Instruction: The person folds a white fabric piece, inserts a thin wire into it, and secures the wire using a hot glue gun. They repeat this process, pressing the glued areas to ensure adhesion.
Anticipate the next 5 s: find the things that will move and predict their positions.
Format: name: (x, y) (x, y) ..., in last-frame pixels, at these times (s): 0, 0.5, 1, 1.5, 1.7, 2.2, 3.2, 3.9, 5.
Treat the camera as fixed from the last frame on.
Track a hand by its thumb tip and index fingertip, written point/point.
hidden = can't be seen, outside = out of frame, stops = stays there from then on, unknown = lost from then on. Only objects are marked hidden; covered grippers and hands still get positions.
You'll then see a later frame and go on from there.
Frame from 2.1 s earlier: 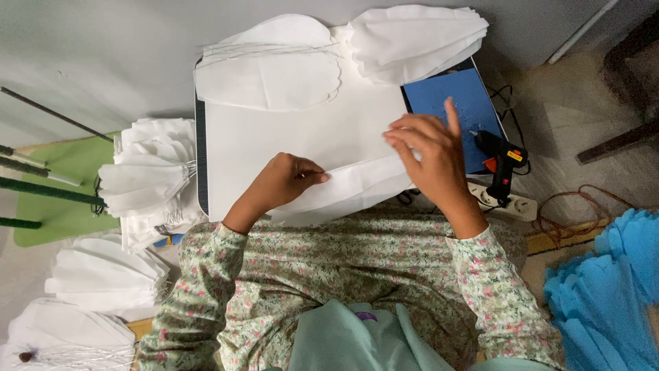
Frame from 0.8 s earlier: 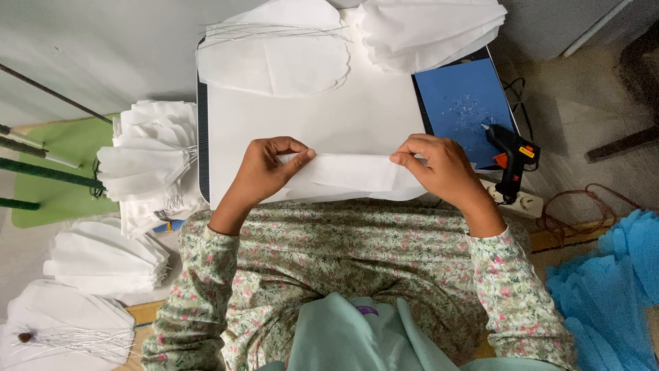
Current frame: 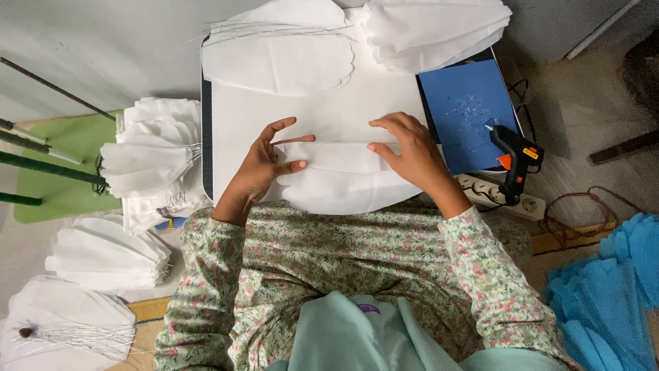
white fabric petal: (345, 177) (344, 178) (354, 176) (337, 188) (331, 190) (339, 197) (353, 191) (359, 183) (335, 163)
left hand: (304, 167)/(292, 121) (311, 167)/(296, 115) (321, 160)/(315, 122) (318, 163)/(317, 131) (326, 171)/(327, 140) (343, 174)/(342, 153) (328, 157)/(314, 159) (317, 150)/(315, 140) (275, 130)/(266, 130)
right hand: (372, 146)/(370, 125) (351, 147)/(354, 150) (369, 136)/(371, 151) (370, 173)/(369, 164) (351, 186)/(351, 163) (364, 170)/(362, 166) (376, 186)/(376, 176) (406, 201)/(399, 178) (411, 122)/(411, 117)

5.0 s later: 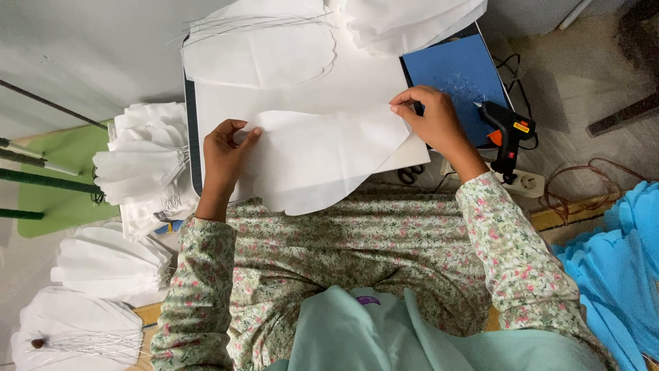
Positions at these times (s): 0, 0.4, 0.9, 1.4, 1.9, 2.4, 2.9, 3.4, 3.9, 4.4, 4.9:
white fabric petal: (317, 157) (308, 153) (308, 140) (318, 138) stops
thin white wire: hidden hidden hidden hidden hidden hidden hidden (372, 101) (405, 102) (405, 113) (398, 133)
left hand: (258, 130)/(250, 130) (267, 134)/(260, 123) (274, 31)/(278, 16) (265, 7)/(275, 15) (263, 4)/(270, 14) outside outside (360, 100)/(362, 97) (365, 135)/(367, 137) (366, 148)/(366, 151) (361, 163)/(361, 166)
right hand: (394, 111)/(393, 105) (362, 110)/(362, 94) (360, 101)/(365, 81) (361, 95)/(366, 82) (361, 100)/(365, 89) (359, 103)/(363, 92) (364, 94)/(367, 82) (400, 74)/(388, 62) (405, 104)/(395, 92) (405, 115)/(397, 103) (423, 114)/(414, 98)

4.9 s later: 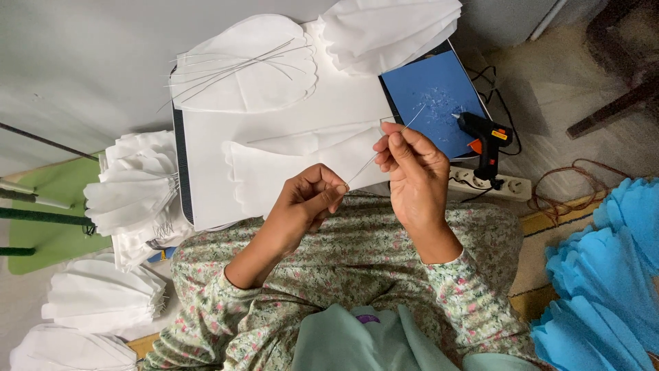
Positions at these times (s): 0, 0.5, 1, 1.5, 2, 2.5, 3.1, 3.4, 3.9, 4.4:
thin white wire: (375, 157) (382, 163) (388, 158) (389, 156) (386, 159) (389, 160) (394, 161) (394, 165) (390, 149) (391, 151)
left hand: (342, 188)/(342, 191) (343, 195)/(343, 197) (348, 193)/(350, 196) (348, 197)/(357, 207) (341, 199)/(355, 210) (339, 209)/(353, 218) (341, 220)/(351, 230) (341, 222)/(353, 232) (338, 218)/(353, 228) (336, 222)/(350, 233)
right hand: (397, 137)/(388, 122) (413, 137)/(405, 118) (419, 132)/(412, 115) (425, 128)/(418, 111) (422, 126)/(415, 112) (431, 121)/(426, 108) (447, 109)/(440, 96) (444, 110)/(439, 98) (384, 158)/(372, 146) (386, 157)/(374, 151)

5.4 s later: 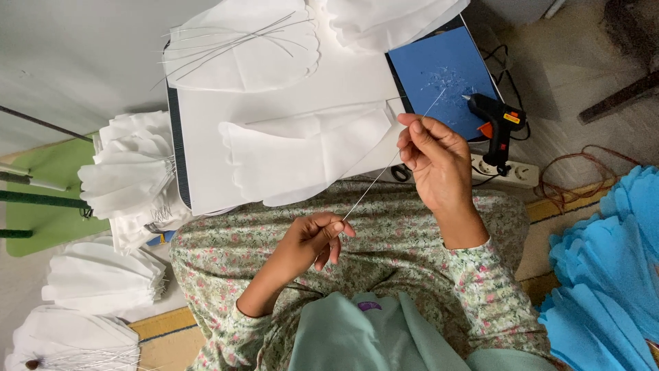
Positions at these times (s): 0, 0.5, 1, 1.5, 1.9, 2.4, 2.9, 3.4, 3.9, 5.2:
white fabric petal: (300, 153) (300, 153) (300, 153) (300, 153) (300, 153) (309, 158) (330, 167) (332, 167) (329, 161) (327, 170)
thin white wire: (395, 158) (397, 166) (393, 170) (395, 170) (396, 174) (350, 150) (347, 154) (361, 110) (375, 133) (358, 160)
left hand: (338, 223)/(351, 233) (329, 232)/(341, 241) (308, 231)/(322, 232) (308, 233)/(318, 232) (312, 241)/(325, 244) (264, 224)/(278, 226) (267, 205)/(279, 209) (289, 180)/(305, 187) (309, 177)/(323, 186) (287, 207)/(293, 207)
right hand: (417, 125)/(406, 114) (459, 104)/(443, 93) (487, 98)/(472, 91) (491, 100)/(477, 94) (493, 103)/(479, 97) (377, 164)/(373, 149) (429, 132)/(430, 122) (377, 122)/(378, 125) (373, 121)/(378, 112) (383, 164)/(383, 147)

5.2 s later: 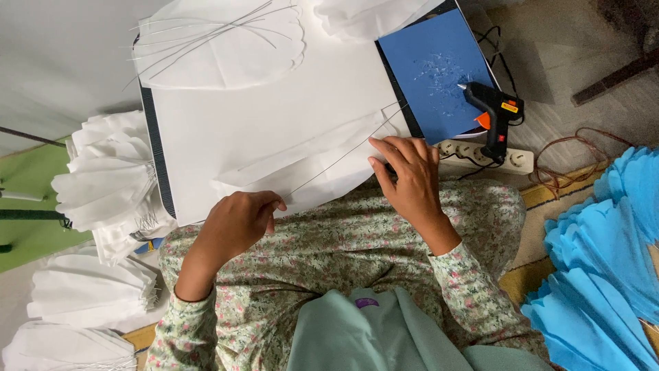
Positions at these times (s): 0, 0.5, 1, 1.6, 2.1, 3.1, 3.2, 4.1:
white fabric petal: (314, 167) (314, 166) (309, 160) (308, 156) (310, 155) stops
thin white wire: (345, 155) (342, 154) (329, 138) (327, 141) (330, 144) (330, 143) (329, 143) (335, 139)
left hand: (274, 208)/(281, 207) (268, 204)/(274, 205) (251, 161)/(259, 153) (292, 161)/(302, 151) (301, 170)/(310, 155) (302, 171)/(313, 157) stops
right hand: (371, 158)/(370, 140) (373, 152)/(367, 134) (365, 133)/(362, 117) (363, 133)/(359, 117) (362, 137)/(359, 117) (364, 134)/(364, 116) stops

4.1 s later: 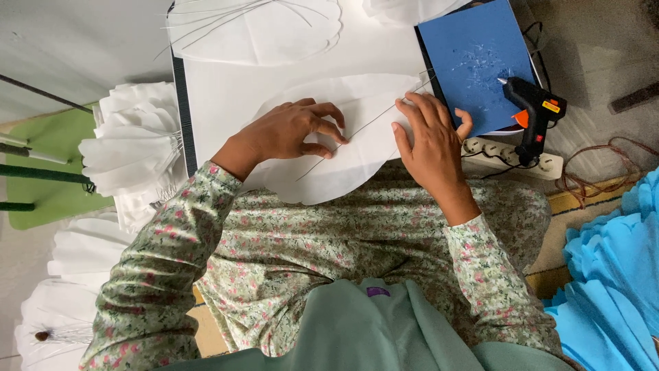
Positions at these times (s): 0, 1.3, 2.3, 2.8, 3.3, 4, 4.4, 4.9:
black hot glue gun: (539, 103) (539, 103) (539, 103) (539, 103) (544, 103) (559, 92) (549, 95) (574, 100)
blue card sheet: (477, 66) (477, 66) (477, 66) (477, 66) (477, 66) (490, 60) (479, 69) (484, 66)
right hand: (396, 121)/(399, 102) (386, 116)/(392, 95) (386, 118)/(392, 96) (388, 118)/(394, 95) (534, 102)/(556, 94) (543, 115)/(611, 95) (539, 110)/(562, 105) (562, 112)/(587, 111)

